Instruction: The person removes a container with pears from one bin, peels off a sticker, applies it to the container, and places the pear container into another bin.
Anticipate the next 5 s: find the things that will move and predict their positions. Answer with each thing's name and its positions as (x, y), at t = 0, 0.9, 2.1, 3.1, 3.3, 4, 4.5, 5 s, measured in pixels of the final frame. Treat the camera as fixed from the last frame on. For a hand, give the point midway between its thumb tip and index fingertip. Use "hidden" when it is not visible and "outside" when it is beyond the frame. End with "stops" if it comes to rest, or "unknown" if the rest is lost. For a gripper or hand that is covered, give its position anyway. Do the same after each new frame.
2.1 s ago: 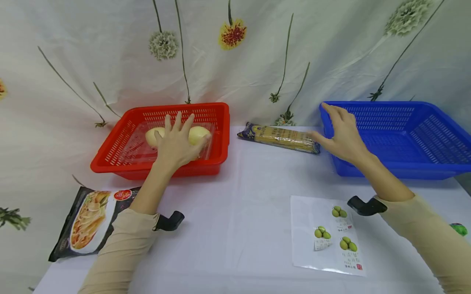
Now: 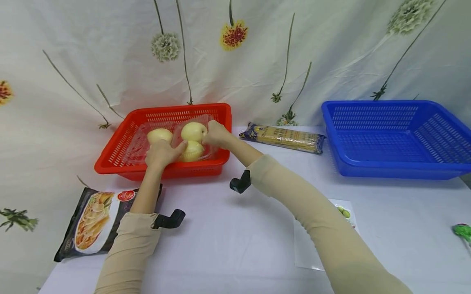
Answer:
clear plastic container with two pears: (193, 141) (204, 122) (268, 145) (279, 167) (280, 167) (282, 168) (285, 162) (284, 163)
left hand: (170, 149) (173, 117) (240, 140) (252, 162) (250, 160) (270, 139) (259, 139) (250, 155)
right hand: (196, 139) (214, 118) (282, 144) (291, 166) (292, 167) (288, 192) (298, 170) (300, 151)

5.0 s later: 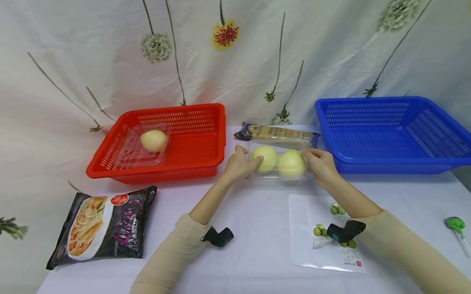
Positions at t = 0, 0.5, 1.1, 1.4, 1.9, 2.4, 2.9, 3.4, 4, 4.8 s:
white sticker with green pears: (339, 213) (339, 213) (339, 213) (339, 213) (339, 215) (341, 211) (334, 189) (293, 152) (271, 148) (270, 152)
left hand: (245, 155) (242, 159) (284, 192) (302, 208) (301, 215) (299, 218) (299, 219) (275, 155) (257, 157) (256, 153)
right hand: (294, 150) (291, 152) (323, 188) (330, 202) (328, 209) (330, 204) (330, 183) (293, 154) (267, 141) (265, 150)

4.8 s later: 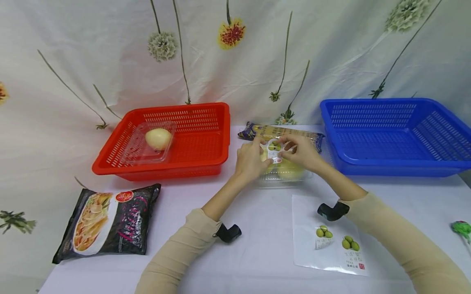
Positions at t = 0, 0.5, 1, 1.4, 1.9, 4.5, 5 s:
clear plastic container with two pears: (279, 168) (279, 168) (279, 168) (277, 165) (286, 139) (367, 138) (364, 142)
white sticker with green pears: (274, 152) (274, 153) (274, 153) (274, 153) (283, 125) (362, 132) (364, 136)
left hand: (260, 153) (263, 153) (259, 150) (240, 153) (245, 131) unknown
right hand: (269, 149) (268, 154) (271, 155) (295, 154) (307, 126) (363, 121) unknown

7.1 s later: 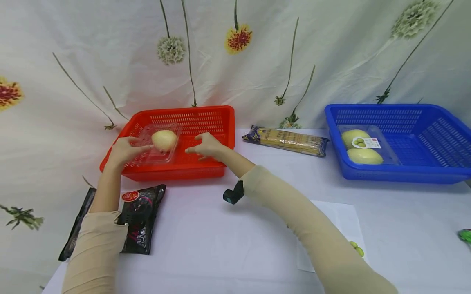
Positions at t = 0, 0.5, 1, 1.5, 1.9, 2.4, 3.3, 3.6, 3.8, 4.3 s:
clear plastic container with one pear: (157, 145) (158, 144) (169, 145) (173, 139) (186, 130) (216, 127) (275, 146) (278, 157) (277, 164) (275, 170)
right hand: (182, 144) (173, 146) (171, 153) (179, 147) (195, 133) (230, 132) (291, 153) (293, 168) (291, 174) (288, 177)

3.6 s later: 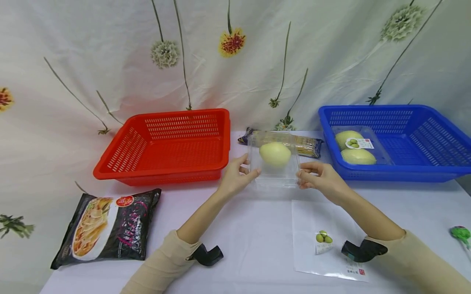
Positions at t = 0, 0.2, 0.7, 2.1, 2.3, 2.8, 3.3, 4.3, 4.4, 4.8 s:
clear plastic container with one pear: (273, 159) (273, 166) (270, 172) (269, 165) (268, 166) (274, 166) (273, 169) stops
left hand: (245, 162) (245, 166) (241, 171) (250, 183) (242, 176) (236, 165) (237, 168) (297, 228) (297, 230) (297, 234)
right hand: (288, 169) (287, 175) (284, 179) (279, 142) (288, 146) (291, 168) (291, 168) (310, 229) (307, 232) (306, 236)

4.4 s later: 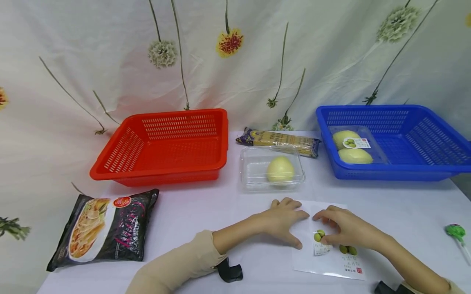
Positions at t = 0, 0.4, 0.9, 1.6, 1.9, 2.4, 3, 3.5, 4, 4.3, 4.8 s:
white sticker with green pears: (320, 242) (320, 242) (322, 246) (313, 201) (292, 169) (272, 159) stops
left hand: (295, 230) (295, 233) (295, 234) (290, 222) (271, 184) (260, 160) (260, 164) (259, 160) (256, 156) (244, 145) (240, 145)
right hand: (305, 231) (304, 236) (312, 232) (309, 190) (288, 159) (265, 150) (260, 151) (266, 160) (265, 160) (280, 157) (285, 185)

